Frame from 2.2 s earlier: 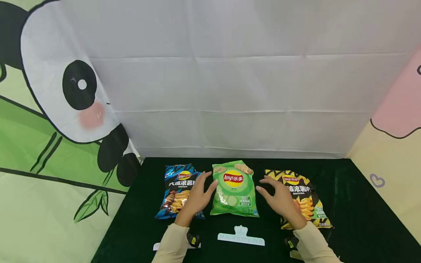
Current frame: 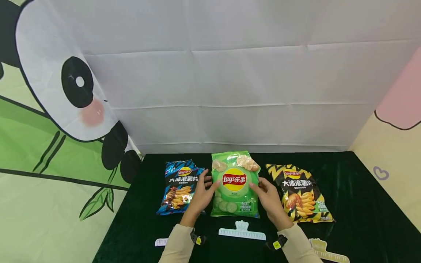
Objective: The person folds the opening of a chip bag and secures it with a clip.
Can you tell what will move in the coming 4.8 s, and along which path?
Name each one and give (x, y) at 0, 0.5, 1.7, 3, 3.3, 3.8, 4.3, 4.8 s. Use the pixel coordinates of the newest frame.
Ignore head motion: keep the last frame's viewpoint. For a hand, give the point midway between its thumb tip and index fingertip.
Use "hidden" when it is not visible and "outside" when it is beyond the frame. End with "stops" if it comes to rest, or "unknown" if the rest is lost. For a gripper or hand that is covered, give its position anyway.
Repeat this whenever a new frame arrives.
left hand: (207, 174) (202, 138) (233, 157) (231, 159) (231, 160) (230, 161) (239, 167) (237, 166)
right hand: (245, 180) (247, 178) (247, 179) (250, 171) (246, 172) (240, 175) stops

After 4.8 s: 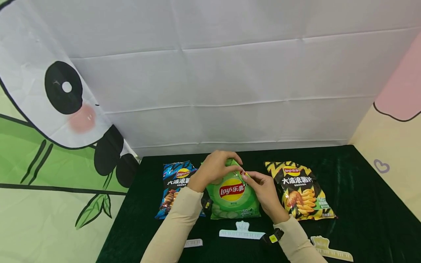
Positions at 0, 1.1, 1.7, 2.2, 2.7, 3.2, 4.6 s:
light blue bag clip: (242, 233) (242, 233) (242, 233) (242, 233) (241, 232) (242, 234) (249, 177)
right hand: (237, 174) (241, 179) (245, 180) (244, 208) (238, 229) (236, 233) (251, 175)

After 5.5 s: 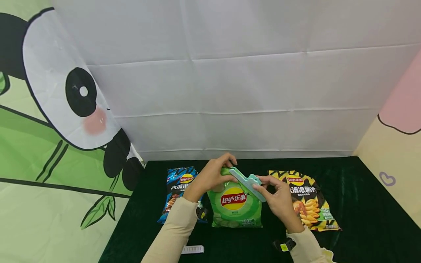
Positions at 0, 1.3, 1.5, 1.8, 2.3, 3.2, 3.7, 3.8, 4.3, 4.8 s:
green Lay's chip bag: (235, 200) (236, 198) (237, 199) (236, 199) (234, 197) (236, 184) (234, 184) (234, 184) (232, 182) (230, 176)
light blue bag clip: (249, 183) (250, 185) (250, 185) (250, 185) (249, 180) (251, 170) stops
left hand: (231, 171) (214, 193) (219, 201) (220, 204) (218, 207) (220, 195) (218, 194) (218, 193) (218, 189) (246, 189)
right hand: (249, 180) (251, 180) (250, 180) (250, 191) (247, 214) (250, 196) (249, 194) (250, 193) (274, 185) (317, 185)

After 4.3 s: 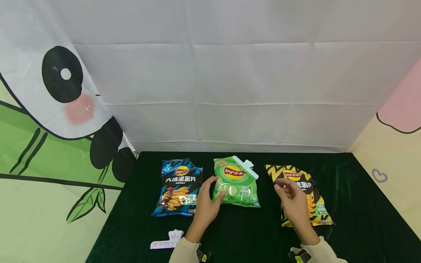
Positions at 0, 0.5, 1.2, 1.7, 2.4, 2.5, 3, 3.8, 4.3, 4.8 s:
green Lay's chip bag: (236, 183) (238, 167) stops
black and yellow Lay's chip bag: (301, 192) (301, 192) (298, 195) (295, 189) (257, 183) (252, 185) (233, 200) (231, 208) stops
left hand: (215, 184) (244, 185) (282, 200) (277, 194) (236, 192) (229, 194) (211, 206) (206, 201) (218, 175) (229, 177)
right hand: (272, 181) (313, 182) (309, 187) (309, 184) (270, 184) (263, 185) (247, 201) (244, 197) (246, 193) (248, 191)

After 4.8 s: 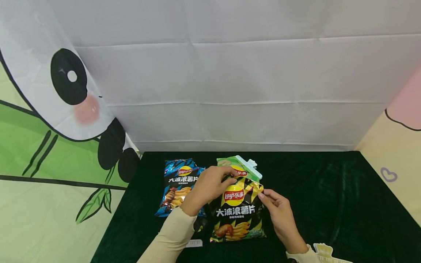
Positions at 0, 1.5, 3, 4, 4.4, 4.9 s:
pale yellow bag clip: (325, 256) (325, 256) (325, 256) (318, 248) (297, 209) (262, 192)
right hand: (251, 191) (251, 194) (281, 207) (311, 242) (293, 211) (260, 191)

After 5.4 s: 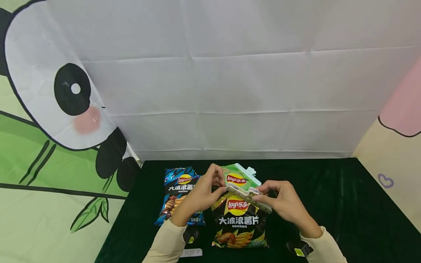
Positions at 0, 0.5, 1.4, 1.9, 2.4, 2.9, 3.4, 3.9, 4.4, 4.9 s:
black and yellow Lay's chip bag: (239, 219) (240, 218) (236, 220) (240, 220) (276, 200) (294, 197) (298, 194) (297, 199) (296, 198) (299, 200)
pale yellow bag clip: (250, 197) (252, 195) (247, 194) (250, 196) (284, 176) (296, 178) (301, 177) (298, 182) stops
left hand: (219, 182) (213, 185) (216, 224) (219, 225) (251, 211) (275, 206) (282, 203) (282, 206) (241, 193) (167, 193)
right hand: (248, 195) (248, 192) (249, 206) (249, 222) (285, 204) (308, 198) (311, 196) (306, 199) (301, 197) (263, 196)

